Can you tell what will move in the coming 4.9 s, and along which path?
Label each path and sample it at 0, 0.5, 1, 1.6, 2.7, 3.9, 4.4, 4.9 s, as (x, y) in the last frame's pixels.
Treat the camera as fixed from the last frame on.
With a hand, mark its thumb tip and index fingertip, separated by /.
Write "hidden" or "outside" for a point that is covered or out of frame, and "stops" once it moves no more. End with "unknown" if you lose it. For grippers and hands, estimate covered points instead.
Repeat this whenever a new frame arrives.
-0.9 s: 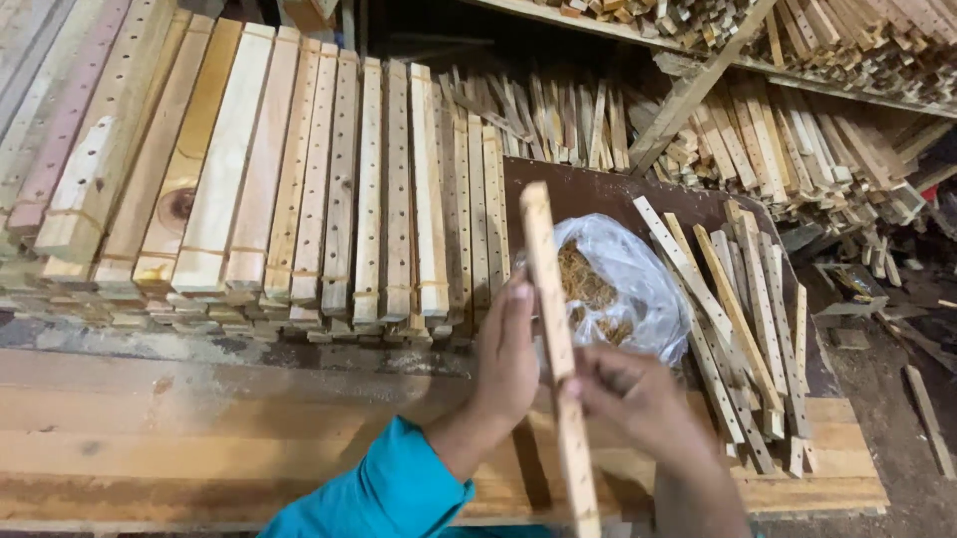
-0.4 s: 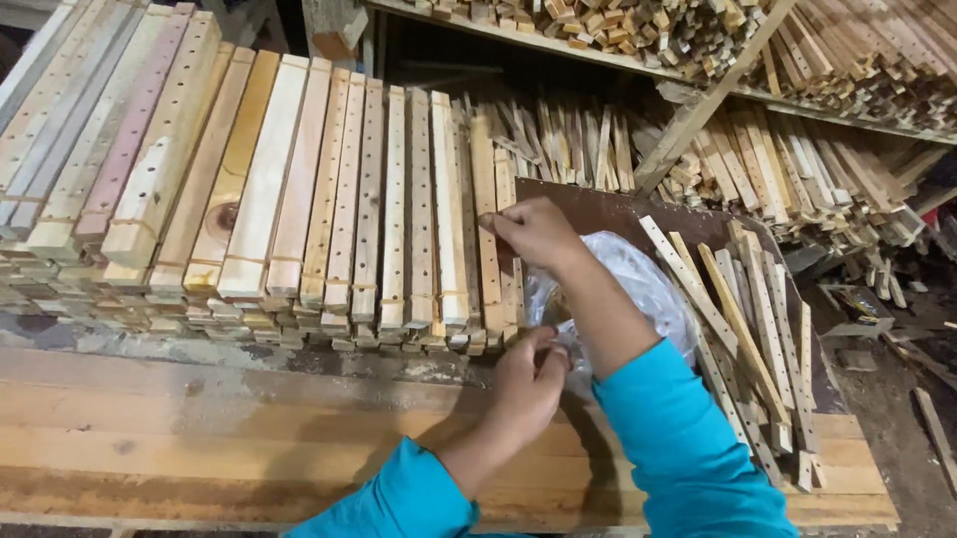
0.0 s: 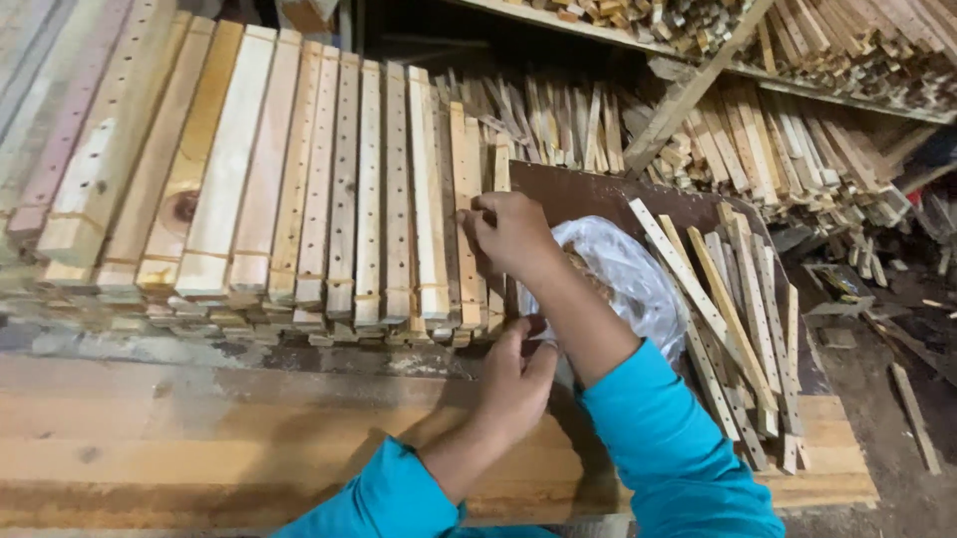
bunch of pale banded wooden strips: (498, 239) (519, 241) (522, 250) (517, 245) (206, 113) (217, 132) (203, 129) (195, 155)
left hand: (549, 342)/(553, 326) (566, 359)/(560, 339) (568, 358)/(569, 353) (577, 366)/(578, 376) (89, 304)/outside (177, 251)/(56, 204) (229, 271)/(77, 213) (553, 467)/(549, 387)
right hand: (473, 214)/(473, 205) (640, 287)/(641, 268) (502, 239)/(534, 206) (525, 246)/(536, 178) (124, 79)/(247, 18) (177, 105)/(238, 108) (242, 146)/(265, 156) (659, 262)/(661, 229)

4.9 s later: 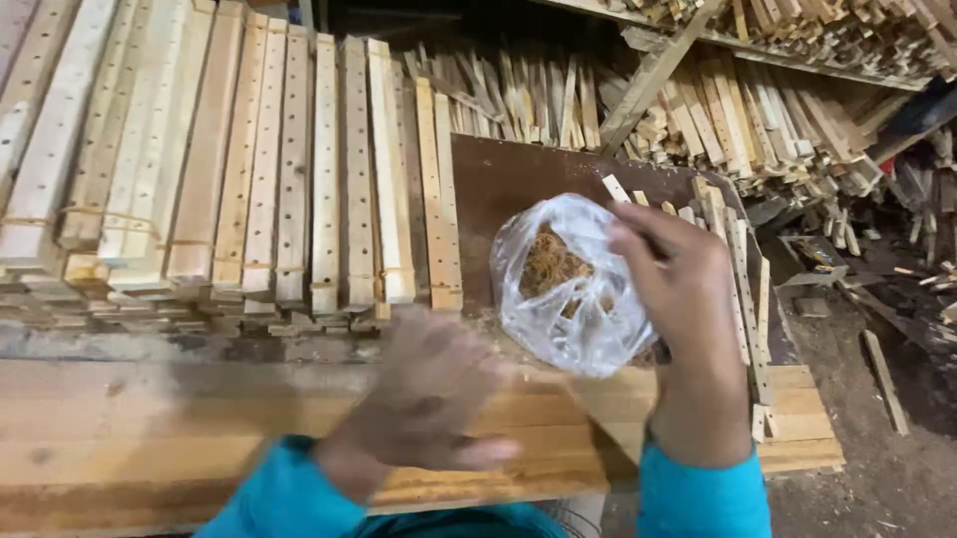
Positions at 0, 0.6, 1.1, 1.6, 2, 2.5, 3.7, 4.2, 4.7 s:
yellowish drilled wooden strip: (691, 279) (690, 269) (569, 270) (575, 300) (585, 296) (582, 302) (557, 258) (555, 274) (515, 308)
whitish drilled wooden strip: (618, 191) (618, 191) (618, 191) (713, 255) (703, 243) (685, 256) (581, 255) (584, 269) (545, 305)
left hand: (506, 450)/(502, 369) (565, 318)/(563, 308) (595, 316)/(593, 302) (575, 316)/(587, 320) (572, 319)/(589, 333) (578, 323)/(590, 328) (565, 296)/(575, 283) (560, 289)/(573, 276) (529, 266)/(543, 247)
right hand: (612, 238)/(615, 204) (693, 350)/(707, 341) (636, 340)/(636, 331) (702, 306)/(702, 290) (682, 284)/(707, 285) (687, 274)/(693, 289) (575, 376)/(570, 348) (541, 414)/(525, 392) (519, 445)/(502, 429)

